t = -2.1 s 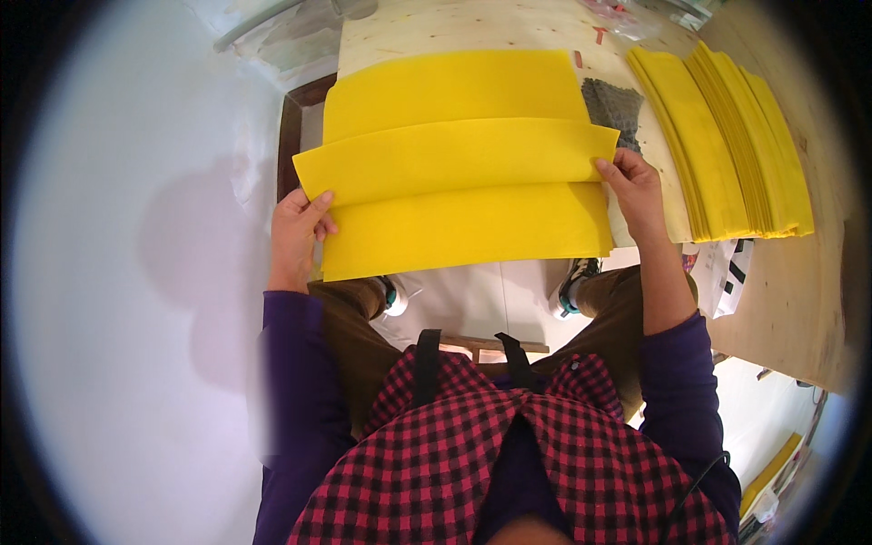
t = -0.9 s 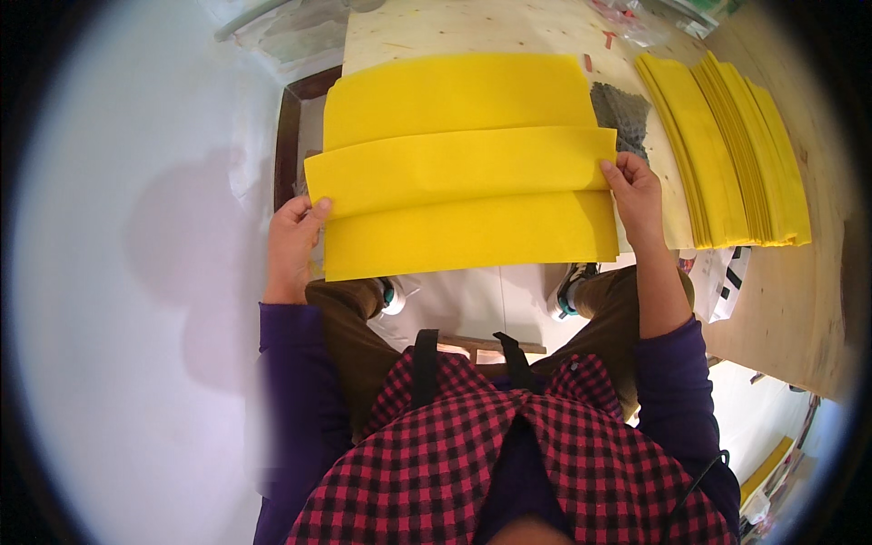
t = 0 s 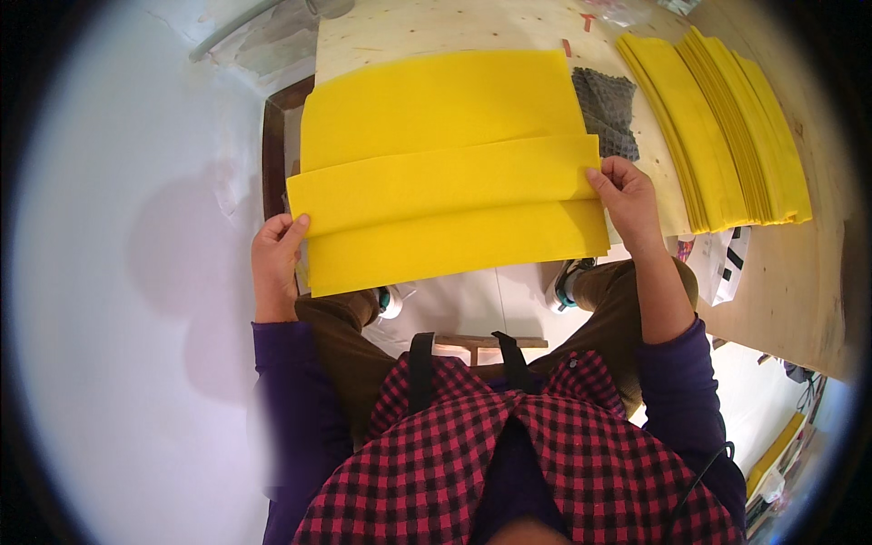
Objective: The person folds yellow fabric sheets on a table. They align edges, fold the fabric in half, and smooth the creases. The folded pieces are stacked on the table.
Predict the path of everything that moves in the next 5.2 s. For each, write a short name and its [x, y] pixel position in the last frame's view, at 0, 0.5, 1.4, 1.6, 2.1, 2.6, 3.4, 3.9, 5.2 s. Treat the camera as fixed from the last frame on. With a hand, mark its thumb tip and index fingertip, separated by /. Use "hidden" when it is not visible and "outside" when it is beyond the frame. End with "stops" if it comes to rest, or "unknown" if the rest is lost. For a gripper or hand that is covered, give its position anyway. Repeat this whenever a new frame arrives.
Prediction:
left hand: [304, 215]/[304, 220] [305, 215]/[305, 219] [313, 215]/[308, 221] [317, 213]/[310, 217] [323, 207]/[316, 212] [326, 205]/[317, 213] [513, 193]/[483, 155] [400, 194]/[353, 163] [475, 195]/[440, 152]
right hand: [589, 170]/[592, 177] [586, 174]/[590, 173] [584, 168]/[591, 147] [588, 160]/[597, 140] [357, 251]/[357, 181] [494, 198]/[531, 145] [516, 185]/[545, 143] [510, 182]/[546, 143] [531, 183]/[567, 147]

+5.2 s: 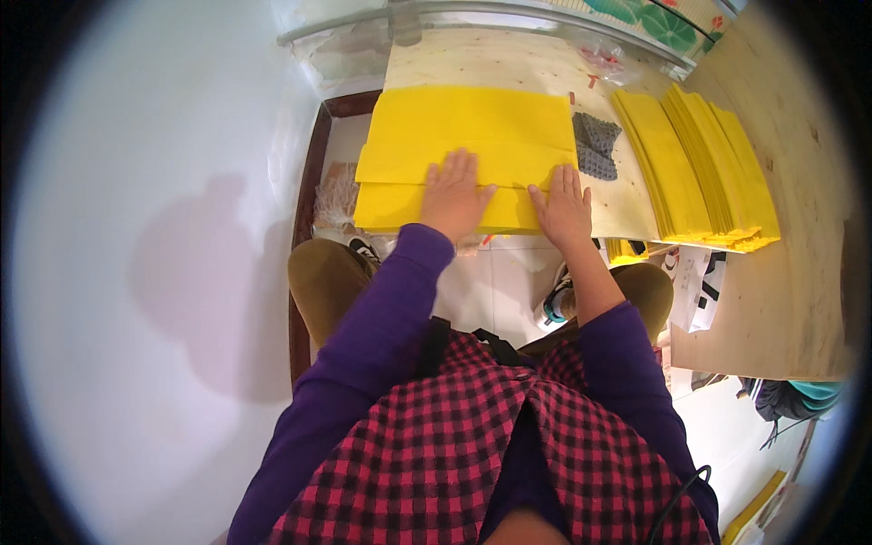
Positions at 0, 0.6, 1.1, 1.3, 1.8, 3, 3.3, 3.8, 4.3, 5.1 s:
left hand: [490, 188]/[468, 155] [454, 183]/[438, 153] [350, 174]/[359, 178] [353, 181]/[367, 189] [351, 159]/[357, 162] [371, 118]/[363, 106] [370, 119]/[367, 107] [369, 118]/[370, 112] [363, 122]/[362, 117] [360, 132]/[369, 123]
right hand: [532, 188]/[562, 168] [530, 188]/[562, 166] [574, 195]/[573, 194] [582, 187]/[569, 200] [581, 179]/[575, 189] [564, 121]/[563, 121] [562, 124]/[558, 120] [562, 122]/[561, 120] [568, 122]/[564, 118] [569, 127]/[563, 118]

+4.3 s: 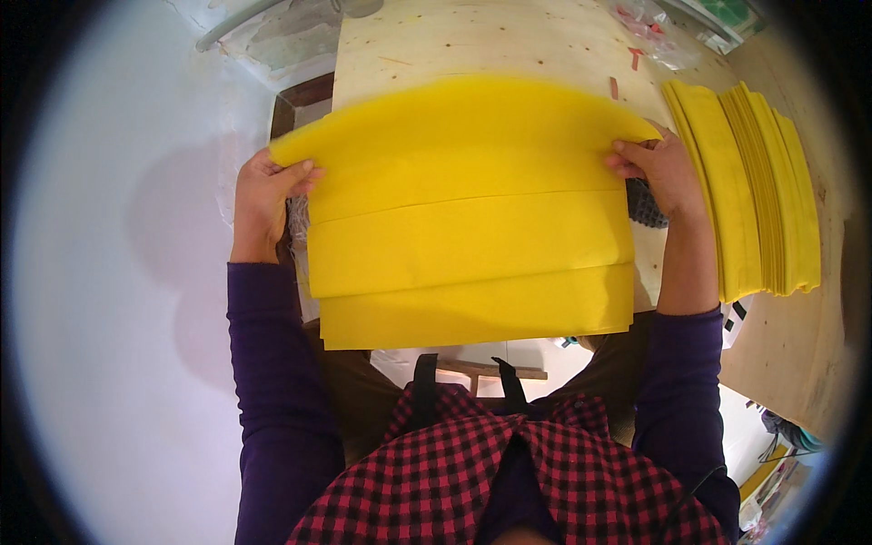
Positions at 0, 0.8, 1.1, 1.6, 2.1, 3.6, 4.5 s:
bundle of yellow fabric sheets: [467, 187] [470, 194] [470, 196] [467, 209] [466, 211] [440, 212] [468, 204]
left hand: [308, 161]/[306, 151] [307, 178]/[317, 163] [305, 184]/[316, 167] [312, 205]/[319, 195] [302, 218]/[321, 204] [292, 211]/[310, 203] [455, 206]/[436, 154]
right hand: [618, 140]/[611, 130] [621, 155]/[614, 138] [621, 155]/[615, 136] [622, 198]/[619, 185] [628, 195]/[617, 189] [563, 189]/[575, 142] [560, 190]/[576, 142]

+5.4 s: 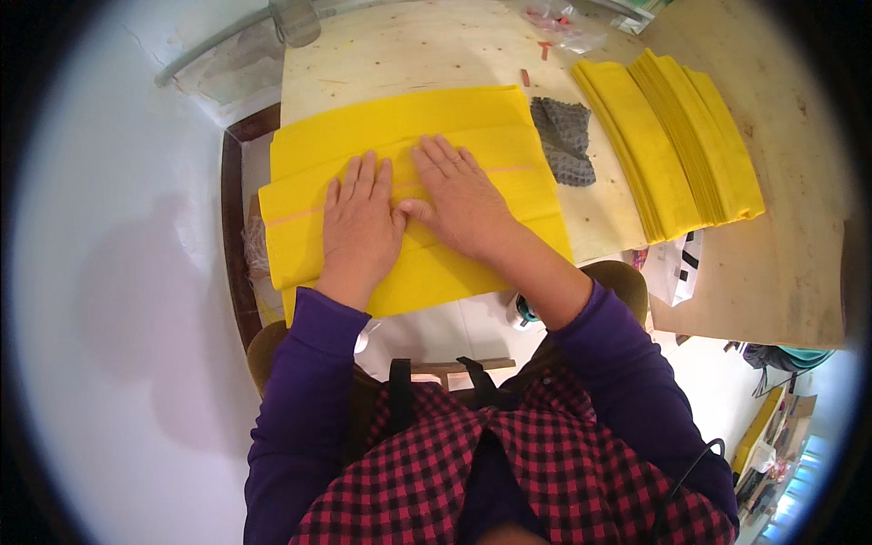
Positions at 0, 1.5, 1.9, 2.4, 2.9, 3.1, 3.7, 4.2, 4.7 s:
left hand: [399, 206]/[383, 163] [413, 191]/[389, 156] [415, 193]/[391, 157] [415, 195]/[391, 157] [414, 193]/[390, 155] [415, 192]/[391, 155] [426, 193]/[401, 155] [423, 193]/[401, 156] unknown
right hand: [402, 204]/[421, 149] [557, 125]/[544, 110] [517, 148]/[519, 113] [568, 114]/[548, 104] [561, 110]/[536, 102] [548, 124]/[541, 106] [531, 136]/[531, 101] [430, 169]/[428, 128] [553, 115]/[545, 105]

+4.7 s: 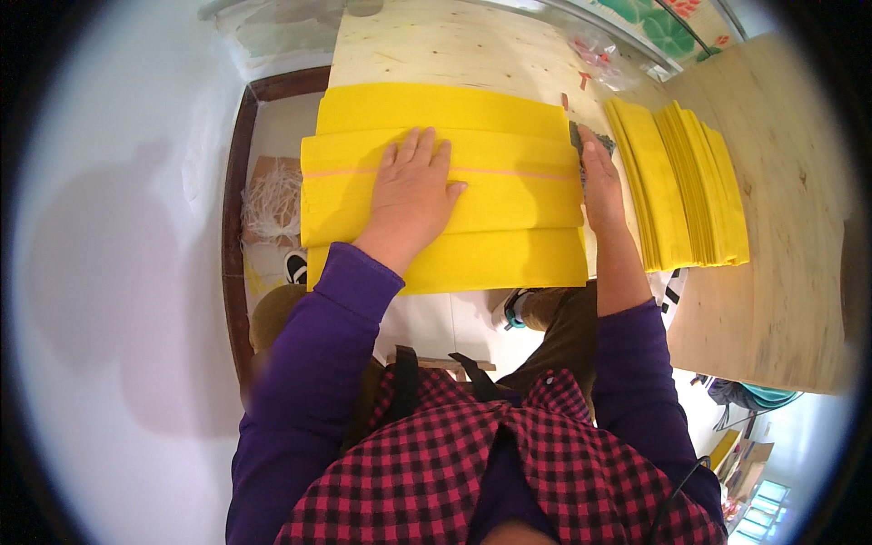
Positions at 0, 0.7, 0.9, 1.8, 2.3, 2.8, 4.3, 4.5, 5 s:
right hand: [590, 140]/[580, 129] [564, 142]/[567, 122] [495, 170]/[505, 132] [509, 173]/[540, 142] [505, 171]/[539, 142] [503, 169]/[533, 140] [528, 166]/[562, 145] [450, 166]/[482, 126] [498, 156]/[513, 122]

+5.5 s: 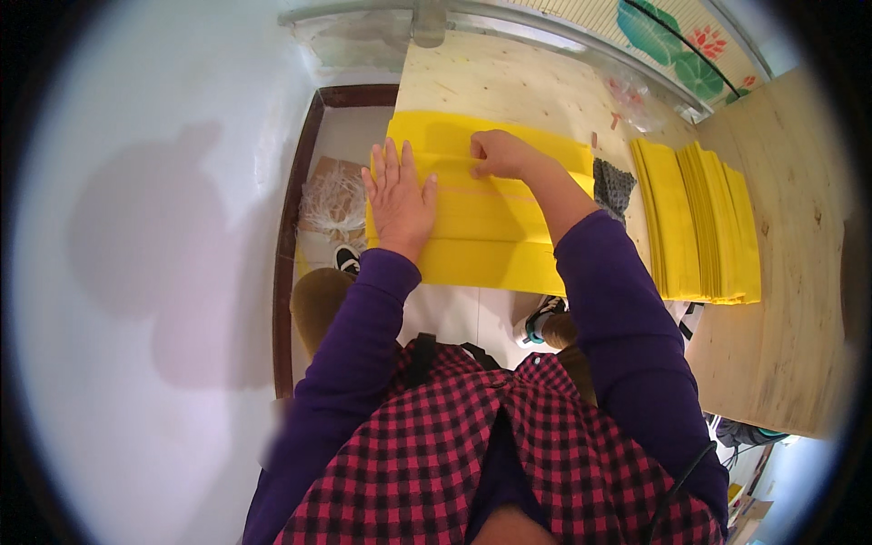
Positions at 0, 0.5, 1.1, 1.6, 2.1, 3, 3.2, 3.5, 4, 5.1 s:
bundle of yellow fabric sheets: [481, 198] [489, 130] [597, 107] [592, 85] [585, 116] [523, 208] [523, 207] [531, 213] [543, 233] [671, 221]
left hand: [431, 179]/[403, 144] [426, 150]/[341, 117] [593, 97]/[584, 81] [581, 110]/[571, 96] [575, 129]/[567, 118] [495, 213]/[495, 210] [496, 222]/[497, 216] [502, 233]/[502, 225] [524, 210]/[524, 205] [662, 198]/[660, 191]
right hand: [475, 176]/[477, 158] [530, 126]/[525, 107] [610, 135]/[602, 111] [591, 151]/[584, 137] [575, 172]/[569, 159] [542, 223]/[535, 215] [546, 222]/[537, 218] [568, 260]/[553, 261] [582, 303]/[569, 299] [689, 283]/[684, 281]

